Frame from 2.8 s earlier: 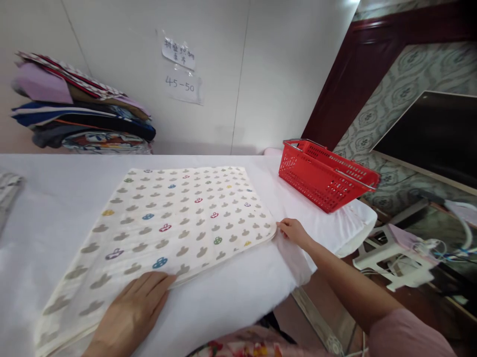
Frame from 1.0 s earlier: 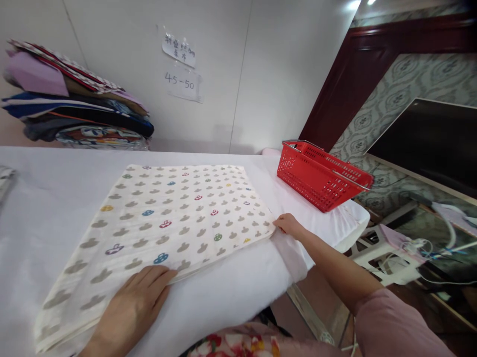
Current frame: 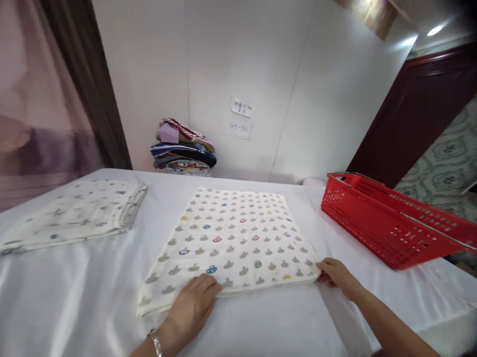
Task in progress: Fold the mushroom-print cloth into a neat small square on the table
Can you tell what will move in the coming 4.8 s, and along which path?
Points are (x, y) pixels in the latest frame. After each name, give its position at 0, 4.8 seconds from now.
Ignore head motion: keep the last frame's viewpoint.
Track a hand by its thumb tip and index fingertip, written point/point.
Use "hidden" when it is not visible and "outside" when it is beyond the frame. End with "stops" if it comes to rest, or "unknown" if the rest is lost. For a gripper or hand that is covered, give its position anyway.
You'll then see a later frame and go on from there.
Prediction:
left hand: (213, 295)/(222, 294) (174, 244)/(165, 238)

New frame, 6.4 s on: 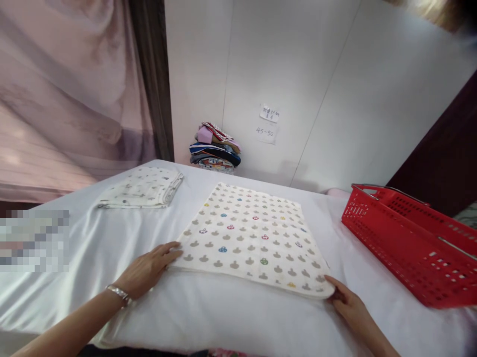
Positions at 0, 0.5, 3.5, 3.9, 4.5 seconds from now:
white mushroom-print cloth: (253, 232) (254, 232) (248, 223) (252, 217) (254, 218)
right hand: (335, 302)/(323, 277) (329, 295)/(321, 277) (303, 216)/(307, 216) (309, 225)/(309, 225) (309, 234)/(313, 230)

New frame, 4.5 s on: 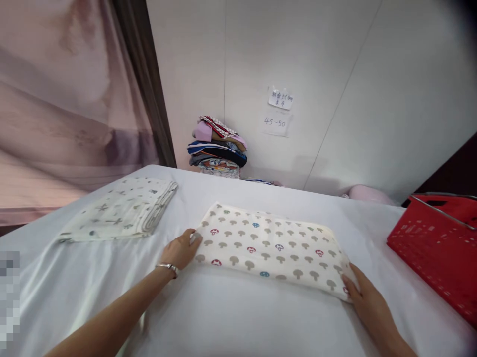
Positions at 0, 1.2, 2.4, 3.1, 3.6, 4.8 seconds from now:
white mushroom-print cloth: (267, 247) (257, 261) stops
left hand: (200, 237)/(195, 233) (214, 225)/(208, 217) (211, 227)/(209, 220) (229, 242)/(228, 227) stops
right hand: (348, 275)/(352, 264) (278, 229)/(274, 225) (274, 223)/(270, 222) (270, 232)/(267, 220) (309, 236)/(312, 226) (335, 234)/(335, 240)

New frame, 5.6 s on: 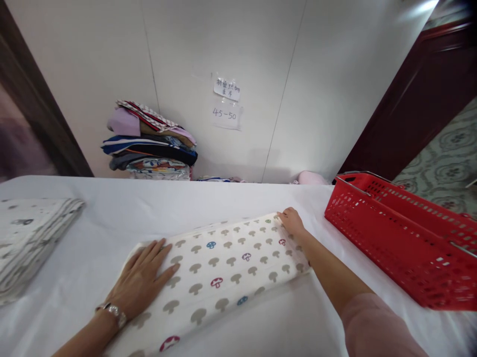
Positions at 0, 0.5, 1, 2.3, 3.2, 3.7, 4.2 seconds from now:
white mushroom-print cloth: (216, 271) (217, 271) (218, 268) (219, 277) (221, 276) (220, 279) (220, 282)
left hand: (172, 269)/(169, 246) (173, 268)/(170, 246) (175, 266)/(171, 246) outside/(180, 323) (177, 304)/(175, 274) (175, 258)/(176, 245) (189, 242)/(190, 239)
right hand: (279, 212)/(281, 220) (280, 216)/(284, 222) (285, 217)/(286, 219) (304, 248)/(303, 239) (287, 227)/(287, 221) (279, 224)/(279, 222) (276, 224)/(277, 225)

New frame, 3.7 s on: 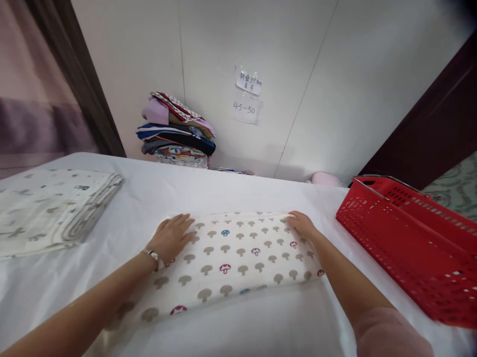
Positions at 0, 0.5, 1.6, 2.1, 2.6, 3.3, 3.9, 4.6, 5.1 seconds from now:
left hand: (193, 233)/(194, 223) (205, 221)/(206, 220) (223, 222)/(222, 218) (220, 229)/(220, 229) (221, 215)/(219, 218) (233, 214)/(231, 215) (233, 214)/(229, 213) (164, 228)/(156, 228) (165, 225)/(163, 227)
right hand: (288, 218)/(288, 216) (285, 217)/(285, 219) (277, 218)/(275, 218) (280, 226)/(278, 225) (276, 213)/(274, 213) (279, 216)/(279, 219) (286, 217)/(288, 212) (258, 242)/(256, 228) (252, 245)/(250, 232)

